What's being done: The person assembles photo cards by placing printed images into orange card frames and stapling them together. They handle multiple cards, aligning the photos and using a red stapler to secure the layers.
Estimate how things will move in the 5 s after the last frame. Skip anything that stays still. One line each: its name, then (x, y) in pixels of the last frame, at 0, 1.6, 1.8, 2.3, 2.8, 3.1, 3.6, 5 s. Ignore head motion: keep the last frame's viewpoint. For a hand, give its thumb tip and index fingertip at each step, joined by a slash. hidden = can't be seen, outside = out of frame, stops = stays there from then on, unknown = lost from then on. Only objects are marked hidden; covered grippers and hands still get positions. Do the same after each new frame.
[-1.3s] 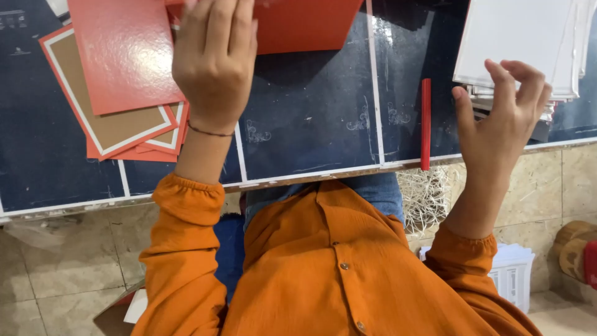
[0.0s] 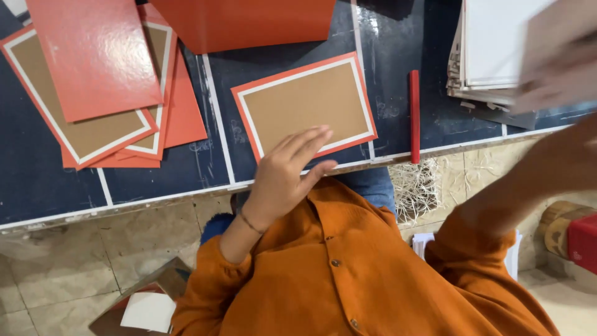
folded wedding photo invitation: (560, 51) (174, 144) (131, 105) (316, 144) (342, 174) (317, 119) (302, 112) (301, 111)
thin white tape backing strip: hidden (397, 122) (510, 191) hidden hidden hidden hidden hidden
left hand: (336, 167)/(334, 132) (132, 163)/(95, 148) (112, 161)/(84, 146) (303, 161)/(274, 163) (291, 149)/(296, 124) (245, 150)/(256, 163) (256, 143)/(244, 155) (254, 128)/(245, 148)
right hand: (565, 117)/(590, 116) (572, 149)/(570, 141) (518, 200)/(515, 189) (396, 124)/(386, 133) (415, 141)/(430, 118) (388, 110)/(407, 86) (358, 103)/(365, 79) (359, 97)/(364, 81)

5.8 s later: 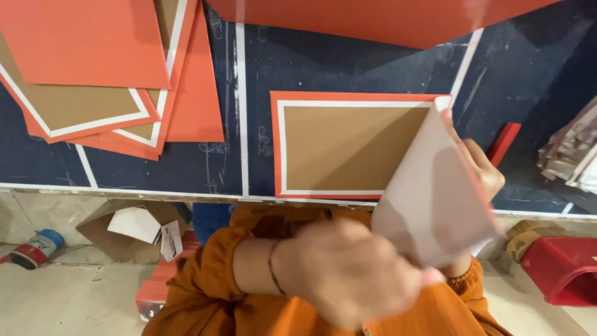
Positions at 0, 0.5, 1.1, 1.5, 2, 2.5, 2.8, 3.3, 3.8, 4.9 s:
folded wedding photo invitation: (434, 191) (366, 159) (357, 174) (356, 152) (357, 150) (358, 151) (358, 150) (354, 149) (354, 156) (346, 169)
left hand: (436, 286)/(382, 276) (286, 172)/(292, 180) (275, 177)/(263, 188) (282, 158)/(270, 173) (284, 154)/(273, 170) (287, 154)/(274, 171) (288, 151)/(273, 168) (282, 148)/(271, 163) (296, 165)/(286, 177) (273, 187)/(266, 200)
right hand: (434, 133)/(446, 114) (429, 142)/(443, 126) (444, 167)/(469, 143) (433, 142)/(449, 120) (433, 140)/(450, 119) (437, 138)/(450, 117) (437, 133)/(448, 115) (435, 131)/(446, 114) (428, 136)/(437, 118) (425, 147)/(434, 124)

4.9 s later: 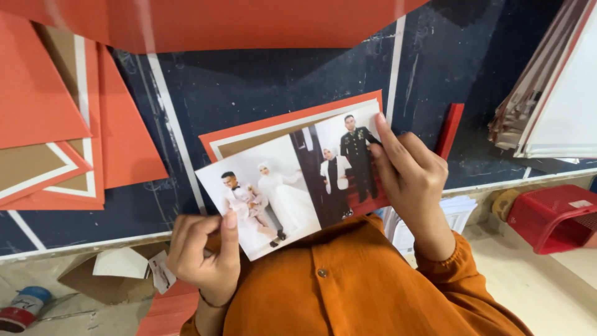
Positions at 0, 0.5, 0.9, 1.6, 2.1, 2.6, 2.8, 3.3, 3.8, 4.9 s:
folded wedding photo invitation: (303, 180) (304, 167) (304, 166) (300, 166) (301, 165) (300, 165) (304, 164) (300, 163) (300, 161) (302, 166)
left hand: (230, 213)/(228, 227) (230, 197)/(229, 210) (230, 193)/(229, 209) (223, 192)/(225, 208) (223, 186)/(223, 211) (222, 184)/(223, 207) (224, 183)/(224, 193) (224, 177)/(225, 195) (263, 187)/(221, 202) (264, 183)/(218, 202)
right hand: (378, 142)/(382, 119) (380, 133)/(384, 112) (379, 131)/(383, 110) (376, 124)/(381, 105) (378, 123)/(382, 104) (374, 124)/(378, 107) (375, 129)/(378, 108) (371, 135)/(373, 110) (362, 160)/(378, 119) (381, 185)/(383, 186)

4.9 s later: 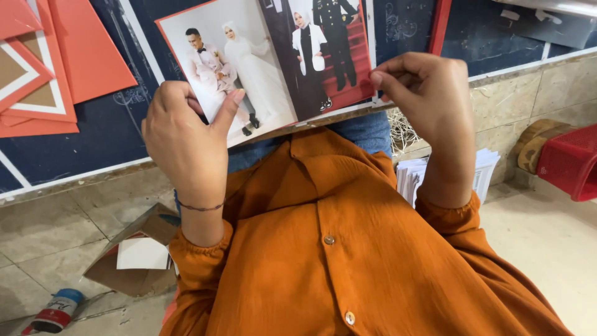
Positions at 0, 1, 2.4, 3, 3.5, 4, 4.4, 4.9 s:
folded wedding photo invitation: (278, 61) (279, 51) (282, 59) (275, 63) (200, 81) (275, 48) stops
left hand: (241, 90)/(193, 111) (244, 92)/(195, 108) (251, 91)/(195, 103) (243, 87)/(192, 101) (220, 96)/(193, 101) (243, 97)/(195, 108) stops
right hand: (372, 75)/(375, 77) (381, 7)/(381, 3) (350, 42)/(362, 12) (337, 52)/(325, 28) (215, 148)/(220, 95) outside/(372, 10) (358, 0)/outside (358, 2)/outside

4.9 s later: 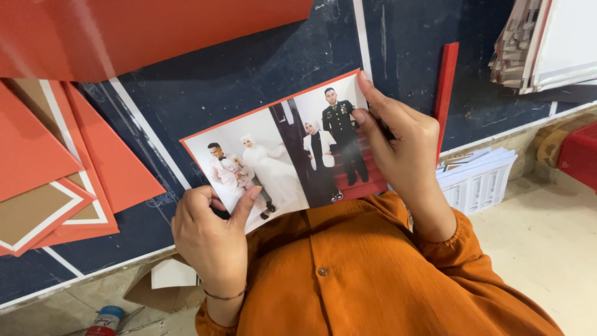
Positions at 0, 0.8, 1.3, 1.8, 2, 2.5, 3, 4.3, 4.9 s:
long red stick tool: (444, 103) (444, 103) (444, 103) (444, 103) (444, 103) (444, 103) (385, 156) (264, 223) (375, 169)
left hand: (258, 192)/(216, 208) (259, 191)/(217, 207) (264, 191)/(220, 207) (266, 191)/(222, 208) (267, 191)/(222, 207) (268, 190)/(222, 207) (238, 167)/(217, 196) (187, 272)/(151, 249) (310, 204)/(279, 150)
right hand: (359, 111)/(363, 78) (360, 107)/(362, 90) (366, 114)/(365, 89) (390, 167)/(403, 142) (385, 170)/(404, 147) (394, 150)/(427, 155) (402, 153)/(368, 147) (268, 235)/(248, 237) (374, 172)/(372, 161)

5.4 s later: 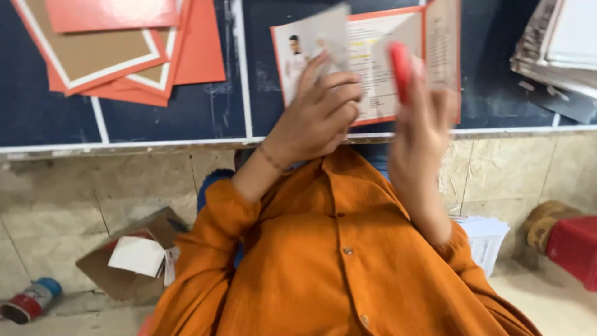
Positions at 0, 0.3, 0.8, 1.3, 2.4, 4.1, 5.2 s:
long red stick tool: (406, 93) (416, 66) (390, 77) (333, 141) (392, 133) hidden (591, 147)
orange card cover with taped brown panel: hidden hidden hidden hidden hidden (380, 73) (363, 73)
folded wedding photo invitation: (575, 28) (575, 28) (575, 28) (575, 28) (575, 28) hidden (430, 159)
left hand: (349, 116)/(352, 116) (280, 119)/(203, 107) (292, 126)/(266, 103) (295, 119)/(272, 102) outside (478, 104)/(495, 69) (384, 149)/(370, 150)
right hand: (416, 110)/(419, 69) (408, 76)/(414, 42) (386, 89)/(390, 56) (341, 148)/(339, 133) (371, 129)/(366, 113) unknown

